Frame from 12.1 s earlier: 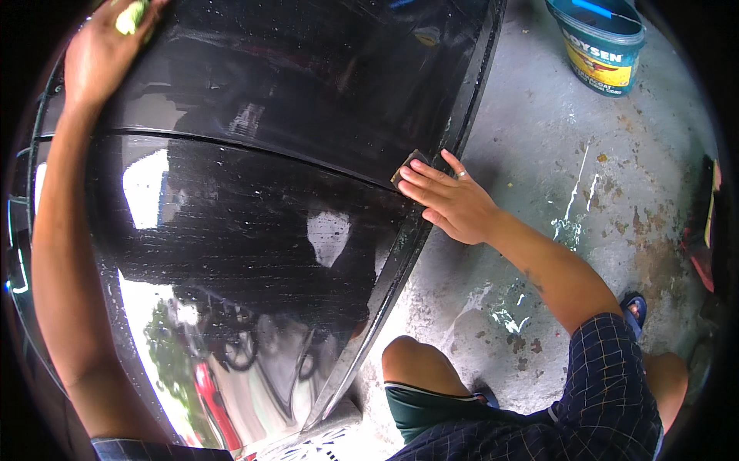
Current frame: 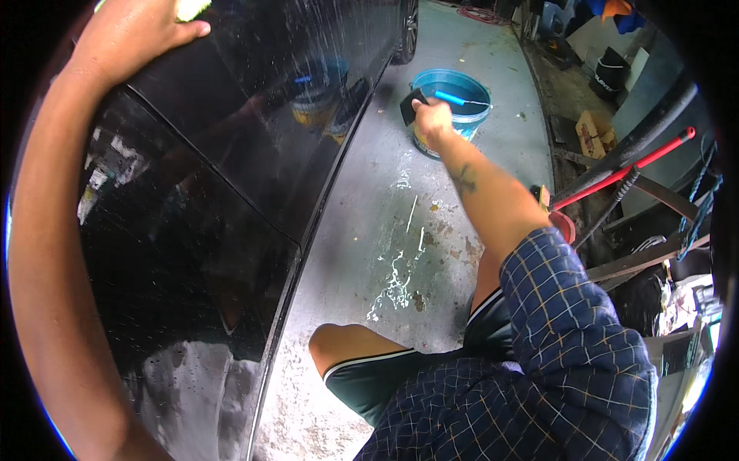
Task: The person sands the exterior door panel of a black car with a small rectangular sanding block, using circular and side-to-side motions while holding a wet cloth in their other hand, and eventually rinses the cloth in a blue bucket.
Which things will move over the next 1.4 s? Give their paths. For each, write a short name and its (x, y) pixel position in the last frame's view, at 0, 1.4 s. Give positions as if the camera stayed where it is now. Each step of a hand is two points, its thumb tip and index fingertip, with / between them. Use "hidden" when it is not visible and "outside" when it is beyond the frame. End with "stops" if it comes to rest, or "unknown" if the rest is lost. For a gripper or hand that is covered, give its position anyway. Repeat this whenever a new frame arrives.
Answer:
small dark rectangular sanding block: (413, 107) (413, 135)
right hand: (414, 102)/(417, 105) (444, 130)/(436, 124)

